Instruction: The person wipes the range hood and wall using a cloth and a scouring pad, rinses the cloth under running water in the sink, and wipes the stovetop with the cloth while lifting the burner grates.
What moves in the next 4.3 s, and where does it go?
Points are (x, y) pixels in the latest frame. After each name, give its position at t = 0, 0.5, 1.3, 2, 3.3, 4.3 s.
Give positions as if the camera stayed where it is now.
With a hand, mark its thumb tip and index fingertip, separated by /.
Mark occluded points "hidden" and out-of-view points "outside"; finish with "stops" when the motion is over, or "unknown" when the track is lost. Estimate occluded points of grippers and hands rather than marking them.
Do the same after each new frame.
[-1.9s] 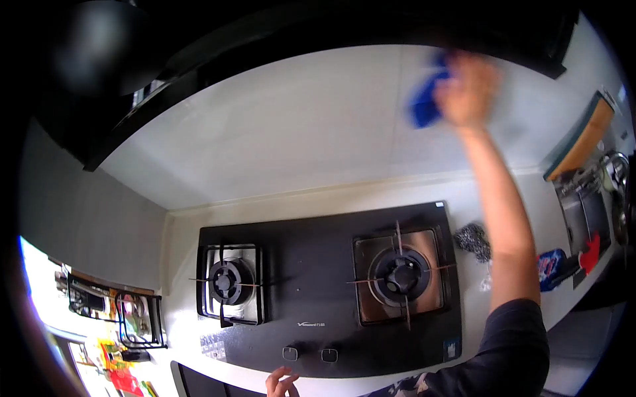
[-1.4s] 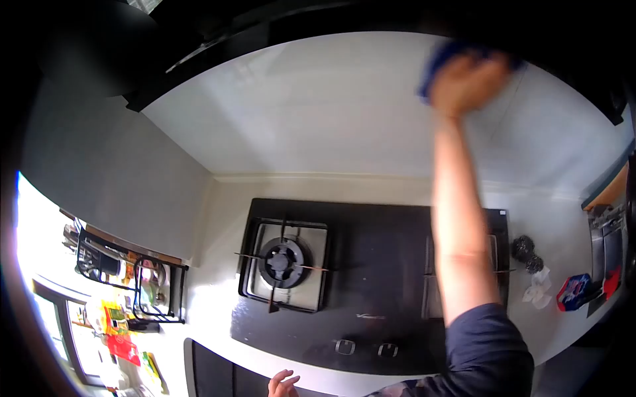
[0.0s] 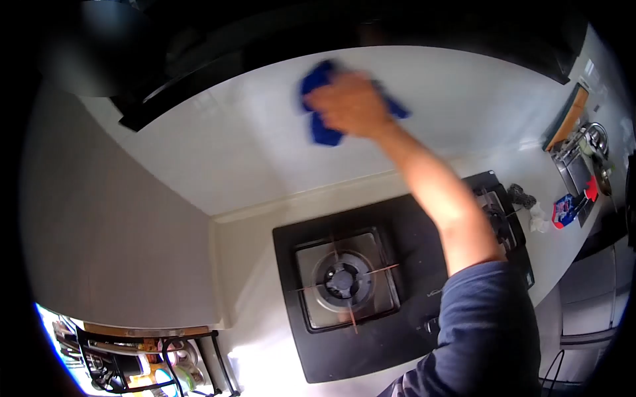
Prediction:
blue cloth: (330, 101) (395, 98) (464, 136) (510, 141) (400, 161) (408, 196)
left hand: outside/(294, 395) (347, 384)/(350, 375) (479, 334)/(482, 321) (452, 352)/(455, 340) outside (350, 345)/(335, 328)
right hand: (331, 121)/(318, 103) (390, 102)/(386, 88) (458, 143)/(451, 139) (516, 140)/(516, 144) (396, 154)/(419, 153) (395, 211)/(390, 192)

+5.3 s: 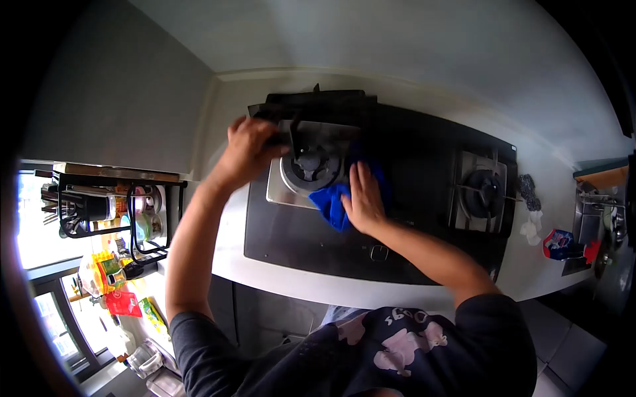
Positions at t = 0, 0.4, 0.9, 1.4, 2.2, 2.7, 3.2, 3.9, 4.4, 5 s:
blue cloth: (348, 194) (360, 143) (283, 110) (255, 163) (281, 107) (278, 116) (361, 125) (231, 192) (323, 230) (306, 230)
black burner grate: (316, 124) (272, 84) (173, 189) (152, 201) (165, 184) (167, 175) (165, 174) (145, 205) (155, 213) (181, 198)
left hand: (280, 150)/(276, 132) (233, 117)/(226, 112) (154, 255)/(146, 239) (141, 261)/(135, 245) (153, 246)/(150, 234) (155, 240)/(146, 228) (153, 238)/(144, 224) (133, 254)/(131, 243) (137, 265)/(136, 250) (152, 253)/(153, 236)
right hand: (344, 196)/(355, 165) (352, 167)/(356, 141) (289, 126)/(277, 108) (243, 181)/(246, 157) (285, 116)/(276, 108) (290, 122)/(282, 115) (372, 133)/(361, 104) (228, 220)/(228, 197) (319, 247)/(331, 228) (299, 246)/(306, 225)

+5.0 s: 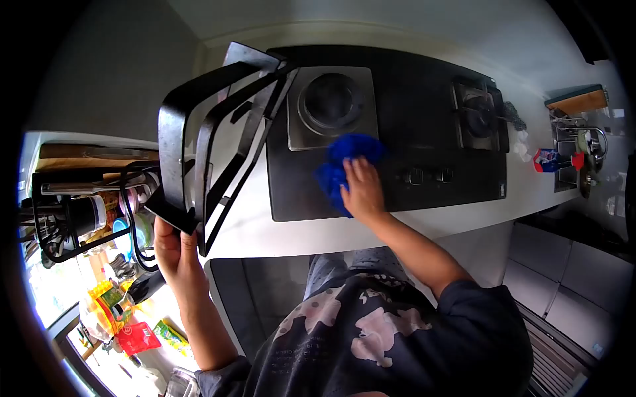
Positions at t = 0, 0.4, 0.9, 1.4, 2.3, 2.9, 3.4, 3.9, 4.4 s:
blue cloth: (348, 167) (360, 161) (335, 166) (273, 172) (270, 112) (278, 103) (280, 98) (285, 150) (267, 93)
black burner grate: (219, 139) (225, 132) (209, 147) (204, 156) (193, 132) (172, 135) (165, 143) (162, 153) (153, 163)
left hand: (187, 224)/(181, 203) (197, 213)/(189, 195) (187, 241)/(176, 219) (183, 247)/(176, 226) (174, 210)/(161, 190) (172, 191)/(165, 188) (169, 202)/(162, 201) (170, 208)/(163, 204) (165, 224)/(155, 218)
right hand: (342, 187)/(348, 161) (371, 173)/(372, 152) (345, 176)/(344, 157) (279, 196)/(274, 172) (276, 110)/(275, 95) (284, 89)/(277, 86) (287, 87)/(279, 84) (287, 149)/(285, 149) (273, 71)/(265, 67)

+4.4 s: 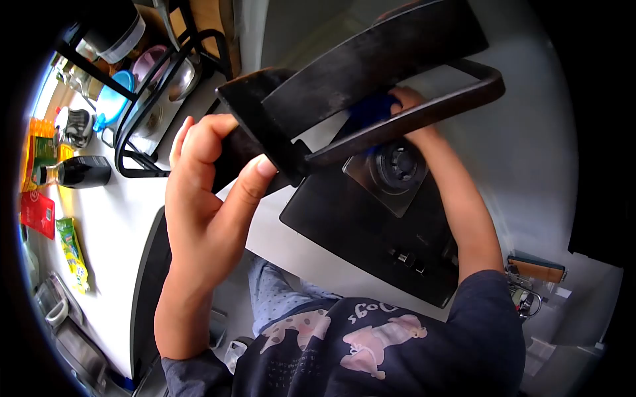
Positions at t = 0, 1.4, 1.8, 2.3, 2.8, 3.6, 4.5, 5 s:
blue cloth: (372, 112) (335, 174) (379, 184) (357, 179) (433, 125) (450, 158) (421, 122) (448, 182)
black burner grate: (358, 89) (364, 117) (390, 119) (388, 134) (407, 102) (379, 84) (395, 77) (389, 83)
left hand: (273, 160)/(253, 135) (282, 176)/(267, 140) (299, 180)/(277, 164) (310, 190)/(290, 158) (330, 170)/(319, 130) (355, 149)/(333, 117) (385, 144)/(363, 112) (346, 143)/(333, 112)
right hand: (396, 104)/(391, 94) (339, 179)/(336, 175) (408, 172)/(392, 155) (341, 194)/(341, 190) (426, 103)/(423, 89) (442, 161)/(439, 158) (404, 129)/(401, 122) (429, 180)/(430, 178)

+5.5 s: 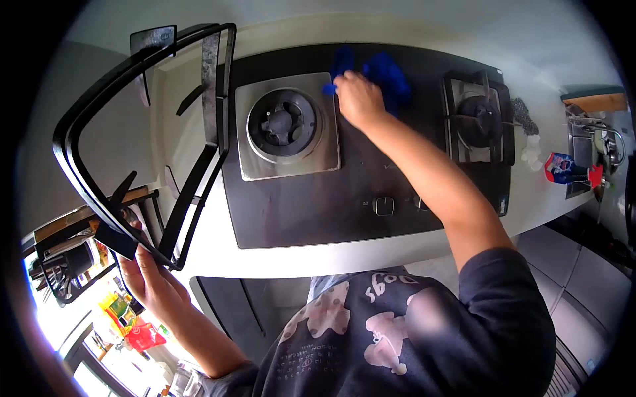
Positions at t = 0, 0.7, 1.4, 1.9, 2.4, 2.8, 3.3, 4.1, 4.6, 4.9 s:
blue cloth: (376, 81) (359, 86) (352, 188) (318, 186) (299, 181) (286, 188) (296, 199) (225, 164) (238, 218) (241, 223)
black burner grate: (151, 139) (141, 175) (121, 208) (126, 215) (126, 219) (124, 232) (122, 234) (123, 241) (122, 243) (131, 247)
left hand: (135, 249)/(124, 232) (140, 275)/(127, 257) (124, 296)/(110, 277) (127, 296)/(113, 272) (123, 293)/(113, 270) (127, 301)/(111, 282) (124, 307)/(110, 283) (126, 301)/(113, 283) (131, 306)/(121, 295) (137, 308)/(129, 299)
right hand: (345, 95)/(341, 91) (359, 93)/(355, 88) (326, 196)/(325, 176) (298, 194)/(290, 183) (277, 195)/(269, 185) (256, 194)/(247, 187) (306, 218)/(301, 193) (227, 170)/(215, 150) (264, 236)/(228, 205) (270, 241)/(227, 223)

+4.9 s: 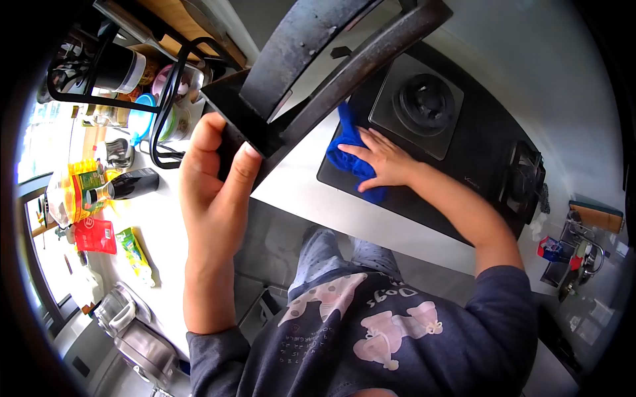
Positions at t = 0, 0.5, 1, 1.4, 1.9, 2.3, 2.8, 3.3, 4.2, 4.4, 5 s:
blue cloth: (351, 154) (306, 146) (376, 205) (449, 244) (462, 257) (488, 266) (516, 315) (509, 364) (559, 322) (566, 297) (570, 266)
black burner grate: (318, 69) (365, 58) (445, 96) (440, 106) (429, 102) (423, 105) (423, 105) (423, 105) (423, 105) hidden hidden
left hand: (260, 143)/(248, 123) (319, 120)/(311, 101) (434, 117)/(434, 100) (439, 127)/(445, 113) (415, 135)/(417, 128) (401, 142)/(401, 135) (418, 257)/(427, 248) (518, 314)/(521, 311) (577, 271)/(580, 261) (581, 255)/(583, 244) (577, 251)/(577, 244)
right hand: (363, 187)/(342, 145) (299, 166)/(293, 155) (380, 200)/(378, 181) (467, 243)/(453, 229) (482, 260)/(470, 242) (502, 274)/(497, 254) (520, 323)/(523, 311) (509, 370)/(513, 363) (559, 327)/(561, 321) (567, 301)/(568, 295) (572, 265)/(572, 263)

